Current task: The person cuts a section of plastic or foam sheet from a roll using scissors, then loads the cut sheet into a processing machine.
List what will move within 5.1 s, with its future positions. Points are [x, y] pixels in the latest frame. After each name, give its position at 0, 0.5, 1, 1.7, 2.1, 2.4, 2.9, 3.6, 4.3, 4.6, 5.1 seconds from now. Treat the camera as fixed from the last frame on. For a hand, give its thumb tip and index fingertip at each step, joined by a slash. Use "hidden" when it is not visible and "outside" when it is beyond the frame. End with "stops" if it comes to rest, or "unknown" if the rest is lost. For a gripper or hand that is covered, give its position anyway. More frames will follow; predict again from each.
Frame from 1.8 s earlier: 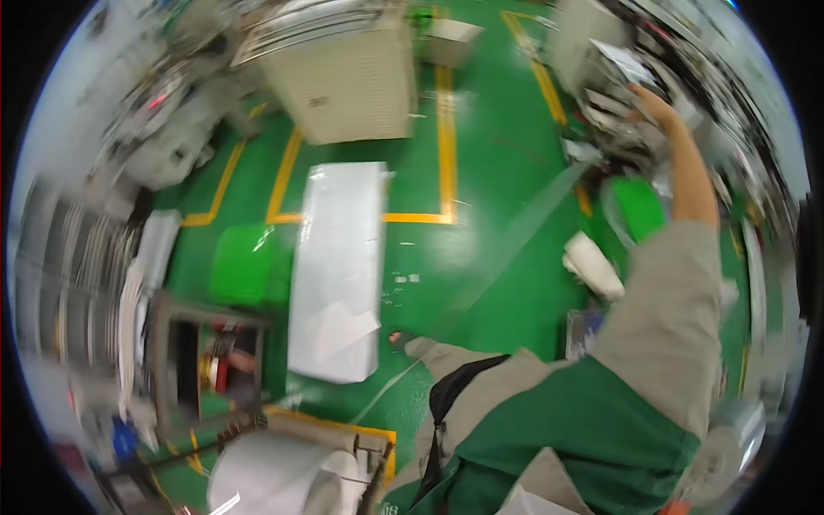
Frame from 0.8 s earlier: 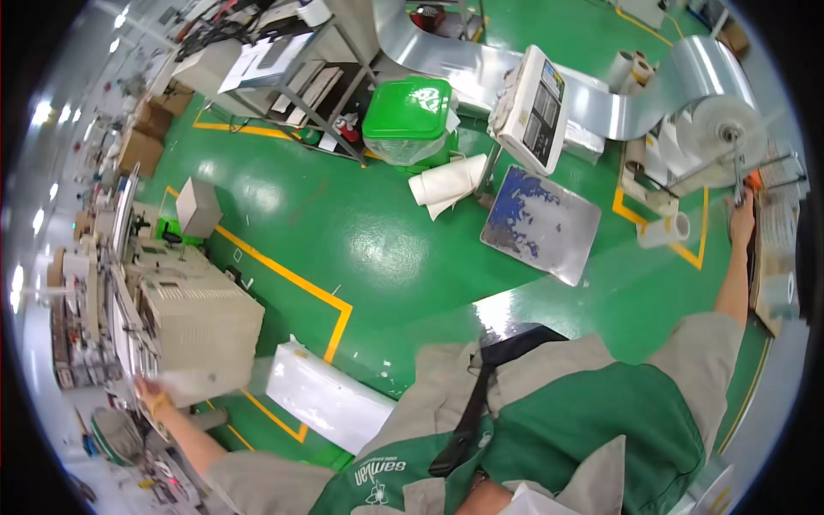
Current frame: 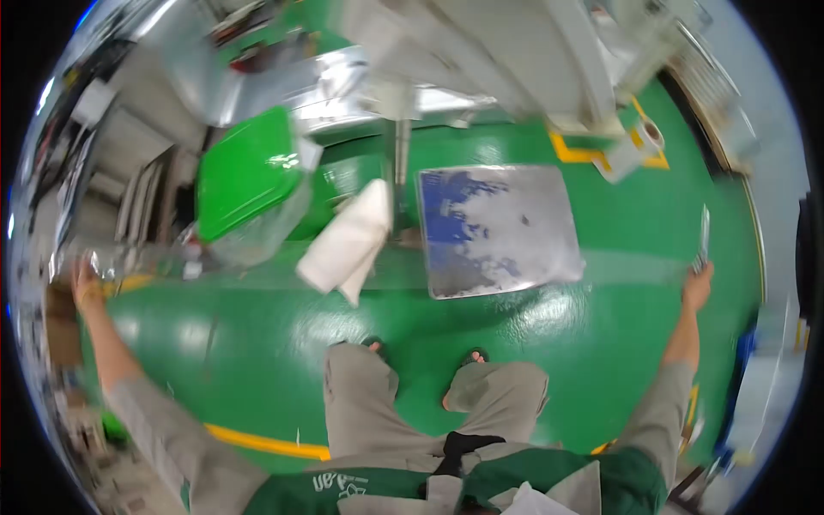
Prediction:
metal scissors: [703, 242] [597, 254] [600, 299] [598, 334] [595, 352] outside outside outside outside outside hidden
strip of clear plastic film: [386, 268] [437, 282] [359, 275] hidden hidden hidden hidden hidden hidden hidden hidden
left hand: [87, 264]/[80, 256] [90, 298]/[89, 294] [137, 262]/[139, 262] [217, 239]/[221, 240] [310, 271]/[310, 261] [342, 332]/[346, 327] outside/[557, 514] outside unknown
right hand: [692, 267]/[707, 261] [591, 270]/[601, 265] [588, 302]/[600, 306] [586, 333]/[592, 338] [590, 348]/[602, 347] outside outside outside outside outside unknown

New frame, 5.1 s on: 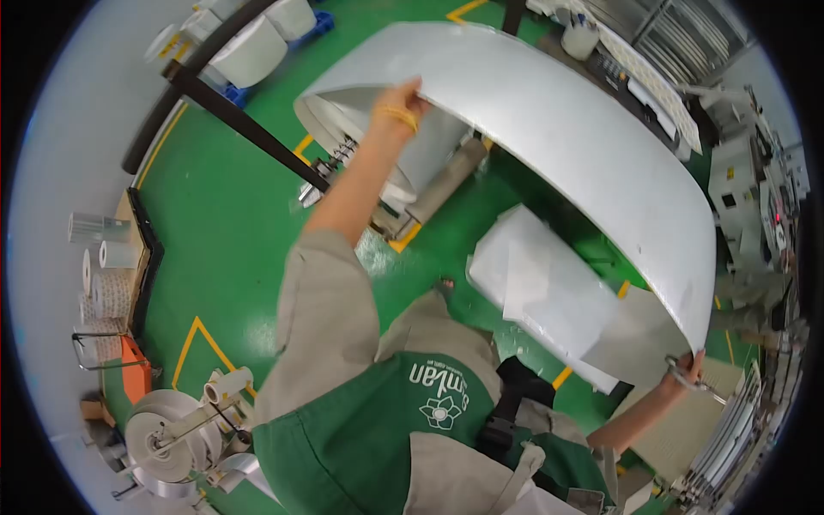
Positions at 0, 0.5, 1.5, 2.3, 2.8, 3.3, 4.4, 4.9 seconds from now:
metal scissors: [690, 379] [680, 390] [633, 433] [698, 455] [690, 463] [686, 464] [663, 479] [679, 480]
long silvery-white sheet on a large roll: [554, 129] [575, 145] [666, 334] [679, 389] [648, 409] [681, 418] [680, 425] [700, 428]
left hand: [418, 77]/[417, 74] [448, 102]/[446, 101] [663, 387]/[663, 374] [688, 411]/[705, 394] [697, 415]/[703, 398] [676, 417]/[674, 412] [704, 393]/[705, 389] [722, 392]/[723, 388]
right hand: [698, 355]/[693, 355] [695, 368]/[692, 363] [643, 425]/[642, 424] [705, 442]/[704, 448] [694, 450]/[694, 455] [687, 451]/[687, 458] [663, 470]/[663, 476] [689, 475]/[685, 476]

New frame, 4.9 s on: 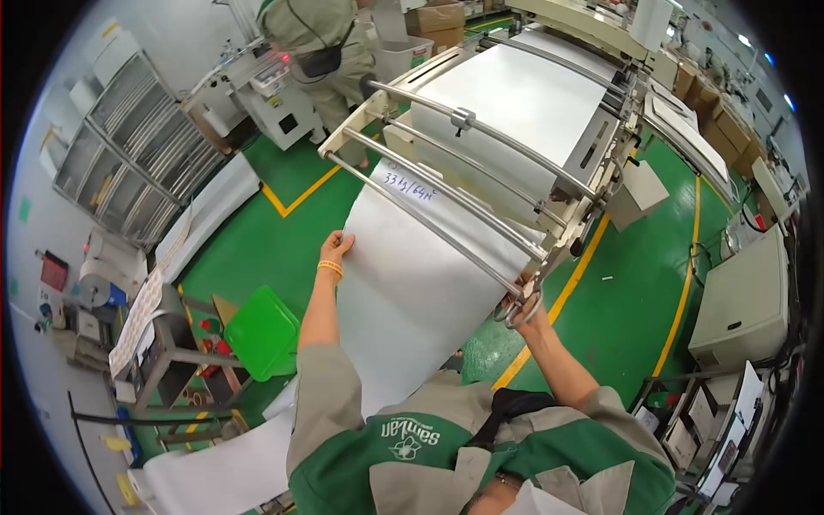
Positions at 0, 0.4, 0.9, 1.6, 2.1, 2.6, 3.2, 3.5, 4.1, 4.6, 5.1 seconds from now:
metal scissors: [521, 300] [518, 273] [523, 251] [520, 260] [647, 252] [589, 107] [598, 69] [599, 72] [589, 62] stops
long silvery-white sheet on a large roll: [406, 283] [421, 242] [428, 232] [452, 208] [459, 179] [493, 134] [501, 117] [539, 91] [539, 91] [545, 89] [545, 80]
left hand: [353, 236]/[350, 233] [373, 204]/[369, 199] [365, 201]/[363, 199] [367, 168]/[368, 175] [379, 154]/[378, 155] [374, 152]/[371, 154] [381, 111]/[359, 105] [571, 121]/[553, 93] unknown
right hand: [514, 275]/[522, 275] [510, 254]/[525, 247] [516, 234]/[527, 225] [522, 243]/[532, 235] [640, 237]/[643, 247] [584, 122]/[591, 122] [611, 85]/[608, 73] [613, 85]/[610, 75] [605, 73]/[601, 66] [608, 78]/[602, 72] [609, 80]/[603, 69]

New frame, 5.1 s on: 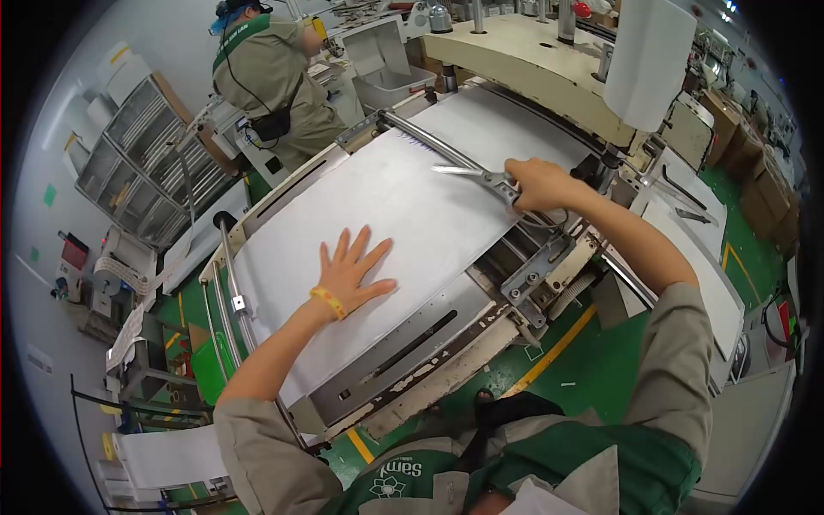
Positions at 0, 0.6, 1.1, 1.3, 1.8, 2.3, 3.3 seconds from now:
metal scissors: [492, 182] [538, 315] [451, 382] hidden hidden hidden hidden
long silvery-white sheet on a large roll: [360, 238] [362, 247] [323, 277] [310, 285] [338, 273] [356, 258] [360, 242]
small white tape roll: [648, 62] [648, 62] [648, 62] [648, 62] [648, 62] [648, 62] [264, 198]
right hand: [518, 209]/[517, 181] [578, 345]/[549, 299] [472, 385]/[455, 366] [443, 365]/[432, 349] [539, 407]/[516, 383] [678, 129]/[676, 105] [246, 244]/[263, 112]

